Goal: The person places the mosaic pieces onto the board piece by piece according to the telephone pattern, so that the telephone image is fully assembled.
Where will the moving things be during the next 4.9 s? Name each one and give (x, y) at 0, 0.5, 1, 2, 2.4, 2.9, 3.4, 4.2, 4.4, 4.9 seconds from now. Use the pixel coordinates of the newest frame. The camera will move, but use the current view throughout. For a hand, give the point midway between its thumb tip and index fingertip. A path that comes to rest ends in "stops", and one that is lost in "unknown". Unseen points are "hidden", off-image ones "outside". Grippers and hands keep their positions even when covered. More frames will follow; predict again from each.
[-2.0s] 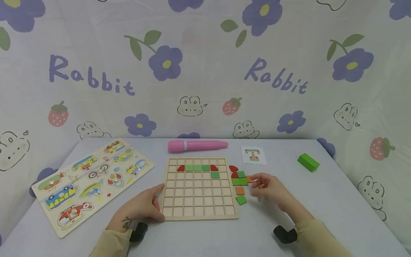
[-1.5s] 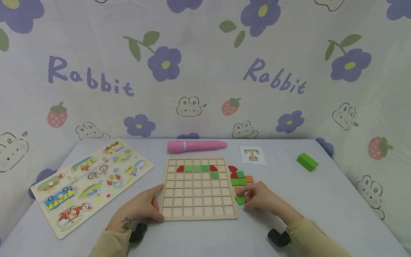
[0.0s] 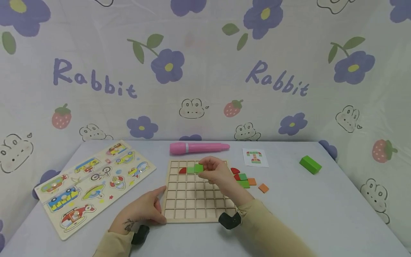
green square tile: (198, 168) (183, 171) (183, 176) stops
right hand: (203, 166) (189, 167) (188, 171) (186, 168) (198, 157) (231, 156) (246, 166) (246, 170) (250, 173) (263, 185)

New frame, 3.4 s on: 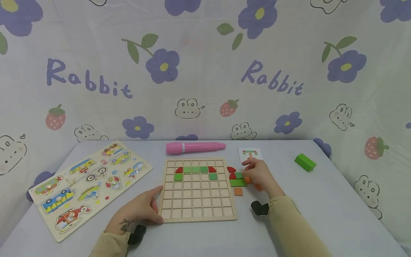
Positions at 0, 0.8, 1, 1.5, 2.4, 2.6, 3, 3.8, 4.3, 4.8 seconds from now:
orange square tile: (259, 187) (259, 187) (259, 187) (259, 186) (220, 168) (206, 169) (197, 175) stops
right hand: (242, 165) (242, 169) (247, 172) (259, 183) (222, 165) (210, 166) (200, 170) (201, 166) (234, 163) (249, 172)

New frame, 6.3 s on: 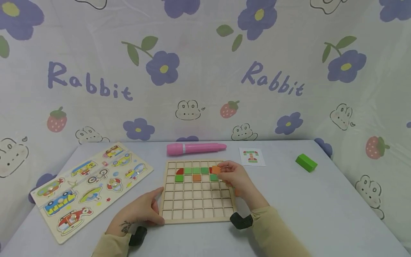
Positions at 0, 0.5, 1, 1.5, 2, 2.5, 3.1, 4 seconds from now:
orange square tile: (216, 170) (200, 180) (198, 185) stops
orange square tile: (239, 192) (239, 192) (239, 192) (239, 192) (239, 192) (239, 192) (239, 192) (222, 184)
right hand: (219, 167) (205, 175) (203, 179) (203, 176) (227, 170) (242, 183) (242, 187) (225, 180)

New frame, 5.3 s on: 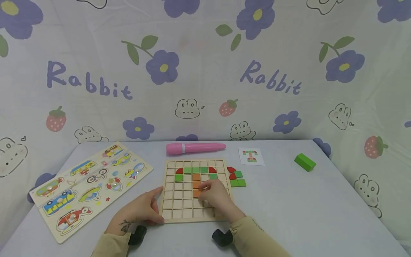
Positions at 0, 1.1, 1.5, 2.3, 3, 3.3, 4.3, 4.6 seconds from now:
red quarter-circle tile: (231, 170) (231, 170) (230, 170) (230, 170) (213, 178) (207, 188) (205, 193) (205, 193)
right hand: (202, 187) (234, 160) (233, 164) (232, 164) (217, 172) (212, 181) (210, 187) (211, 185)

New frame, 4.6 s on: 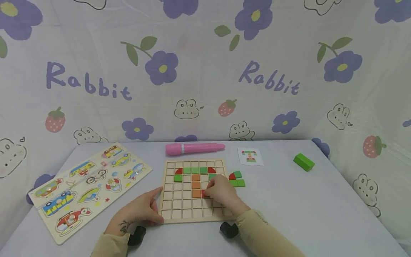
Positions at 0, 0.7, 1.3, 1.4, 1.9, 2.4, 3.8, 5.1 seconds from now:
red quarter-circle tile: (232, 176) (232, 176) (232, 176) (232, 177) (232, 176) (221, 170) (186, 194) (188, 194)
right hand: (210, 185) (229, 160) (233, 170) (233, 171) (234, 172) (223, 166) (193, 187) (227, 171)

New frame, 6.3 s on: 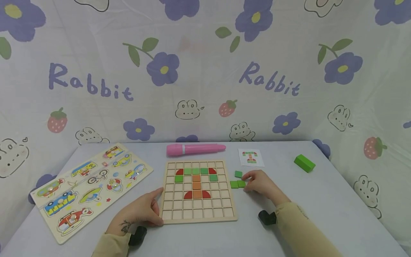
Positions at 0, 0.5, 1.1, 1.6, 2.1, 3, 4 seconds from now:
green square tile: (242, 183) (241, 179) (211, 191) (208, 200) stops
right hand: (243, 179) (241, 175) (216, 187) (212, 194) (211, 196) (238, 165) (239, 170)

